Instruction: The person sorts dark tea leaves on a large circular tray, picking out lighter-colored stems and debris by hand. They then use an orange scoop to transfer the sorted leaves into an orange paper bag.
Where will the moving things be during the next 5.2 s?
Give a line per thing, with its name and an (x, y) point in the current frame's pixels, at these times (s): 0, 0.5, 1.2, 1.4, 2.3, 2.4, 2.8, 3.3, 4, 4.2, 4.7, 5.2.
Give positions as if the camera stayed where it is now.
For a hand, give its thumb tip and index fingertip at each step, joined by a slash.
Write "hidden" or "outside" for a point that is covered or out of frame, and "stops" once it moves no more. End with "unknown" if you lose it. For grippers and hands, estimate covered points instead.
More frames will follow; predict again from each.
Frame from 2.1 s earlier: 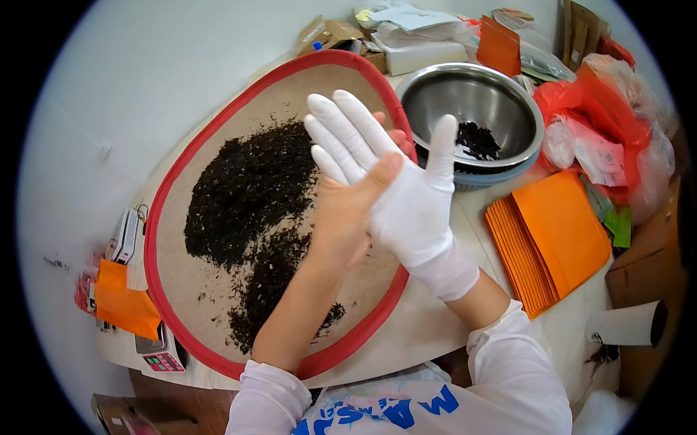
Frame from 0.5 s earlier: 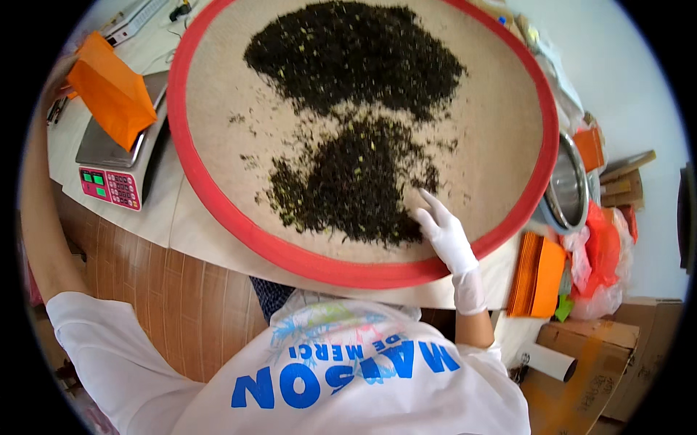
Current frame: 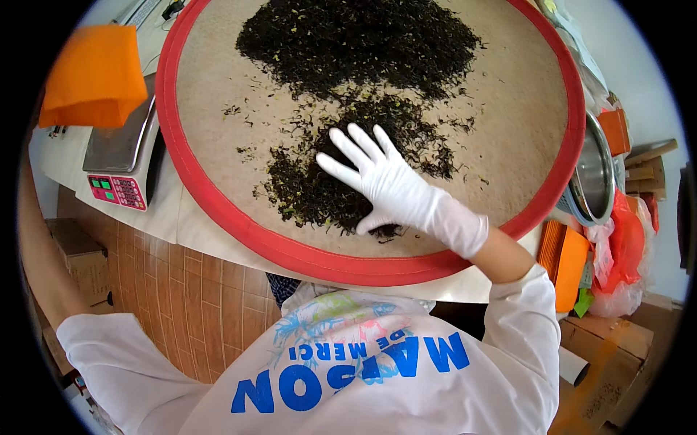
orange foil-lined pouch: hidden (149, 57) (291, 97) (309, 88) (376, 128) (385, 118) (321, 111) (222, 92) (201, 138) (206, 147) (211, 127) (221, 96)
small pile of sorted tea leaves: (348, 169) (345, 170) (357, 167) (371, 164) (371, 188) (362, 191) (345, 195) (345, 195) (350, 189) (339, 199) (326, 190) (303, 219)
right hand: (365, 225)/(324, 154) (366, 209)/(344, 152) (395, 159)/(384, 122) (435, 123)/(417, 87) (439, 65)/(412, 57) (412, 68)/(387, 59) (313, 101)/(298, 68) (370, 93)/(363, 78) (395, 139)/(389, 114) (395, 144)/(377, 126) (370, 227)/(364, 149) (298, 53)/(277, 71)

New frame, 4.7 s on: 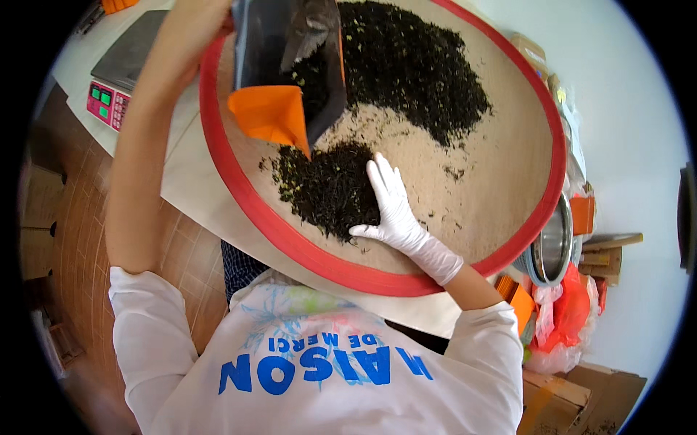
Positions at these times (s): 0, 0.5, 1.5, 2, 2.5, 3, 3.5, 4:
orange foil-lined pouch: (285, 78) (305, 60) (273, 76) (301, 63) (316, 69) (293, 61) (267, 63) (261, 68)
small pile of sorted tea leaves: (329, 187) (341, 194) (319, 175) (340, 185) (331, 186) (331, 186) (315, 190) (309, 200)
right hand: (352, 235)/(372, 163) (409, 63)/(375, 65) (331, 213)/(319, 167) (399, 132)/(392, 108) outside (411, 13)/(382, 8) (309, 160)/(304, 133) (316, 161)/(298, 154)

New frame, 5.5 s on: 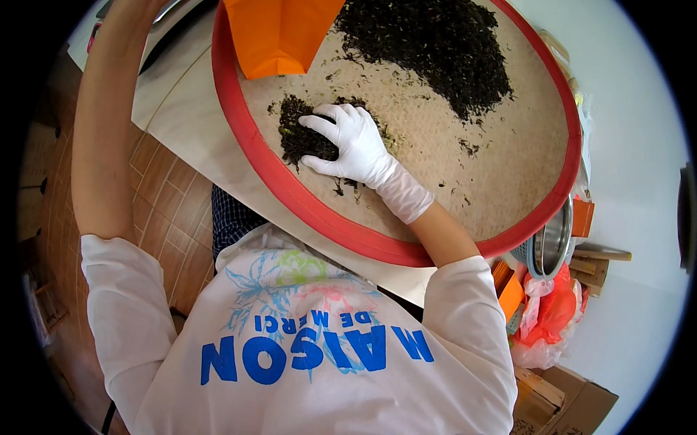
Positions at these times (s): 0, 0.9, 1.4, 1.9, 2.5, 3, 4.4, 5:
orange foil-lined pouch: (281, 33) outside (323, 1) outside (282, 17) (258, 19) outside (319, 11)
small pile of sorted tea leaves: (321, 136) (327, 139) (327, 139) (325, 138) (321, 146) (287, 129) (314, 127) (319, 120)

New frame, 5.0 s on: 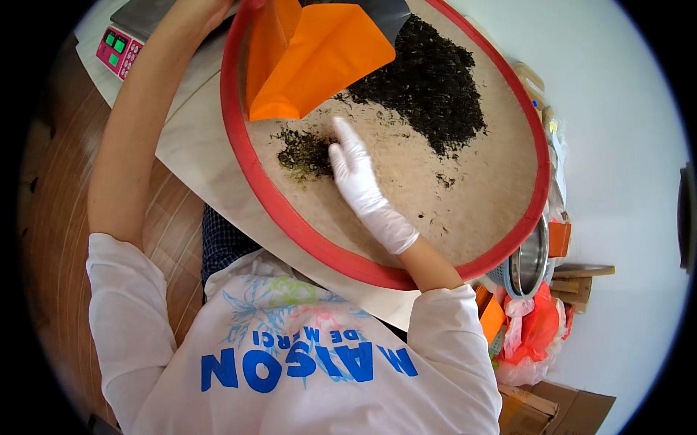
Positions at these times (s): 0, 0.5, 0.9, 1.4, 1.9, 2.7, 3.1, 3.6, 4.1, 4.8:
orange foil-lined pouch: (316, 54) (312, 50) (305, 49) (307, 50) (316, 38) outside outside outside outside outside
portion of unsorted dark tea leaves: hidden hidden hidden hidden hidden hidden hidden (423, 90) (414, 136) (390, 182)
right hand: (330, 151)/(335, 124) (328, 156)/(329, 142) (303, 128)/(297, 120) (287, 148)/(282, 137) (421, 35)/(415, 20) (448, 90)/(446, 64) (443, 121)/(462, 102) (414, 65)/(425, 48) (435, 95)/(435, 83) (419, 133)/(418, 118)

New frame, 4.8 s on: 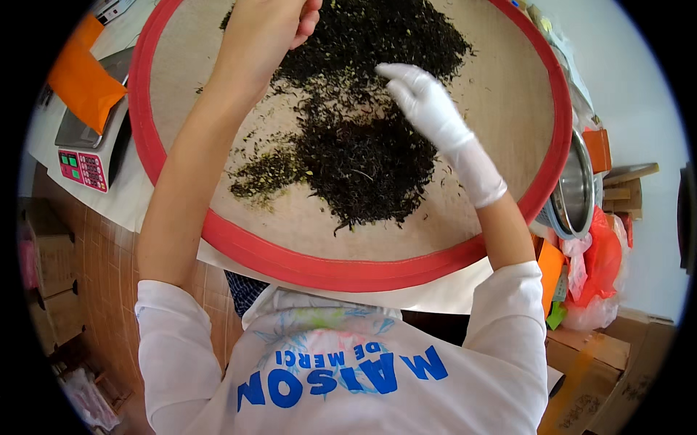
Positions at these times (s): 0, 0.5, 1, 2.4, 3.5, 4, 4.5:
bunch of tea stems and debris: (363, 174) (363, 174) (366, 179) (367, 133) hidden (321, 120) hidden
left hand: outside (301, 57)/(313, 55) (354, 181)/(353, 173) (356, 141)/(362, 124) (316, 97)/(332, 93) (325, 100)/(344, 99) (356, 113)/(364, 120)
right hand: (389, 90)/(382, 73) (403, 103)/(394, 94) (407, 114)/(416, 119) (434, 114)/(436, 109) (403, 112)/(404, 108) (403, 94)/(394, 103) (380, 108)/(374, 114)

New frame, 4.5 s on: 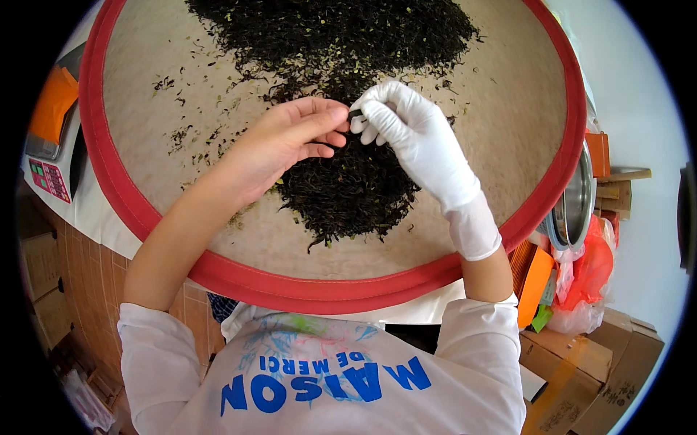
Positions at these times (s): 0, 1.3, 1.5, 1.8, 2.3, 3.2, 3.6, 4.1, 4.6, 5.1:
bunch of tea stems and debris: hidden (277, 101) (282, 104) (300, 119) (278, 104) (255, 88) (263, 95) (273, 97) (286, 102) (276, 101)
left hand: (337, 108)/(347, 114) (279, 81)/(303, 79) (283, 81)/(307, 81) (294, 86)/(329, 96) (278, 78)/(297, 77) (252, 66)/(272, 59) (262, 69)/(281, 66) (273, 73)/(293, 71) (284, 77)/(313, 80) (279, 73)/(298, 74)
right hand: (368, 102)/(360, 108) (380, 63)/(378, 67) (373, 60)/(363, 69) (327, 103)/(331, 97) (378, 72)/(379, 53) (329, 108)/(329, 74) (337, 83)/(337, 74) (346, 77)/(339, 67) (381, 73)/(379, 60) (376, 88)/(376, 86)

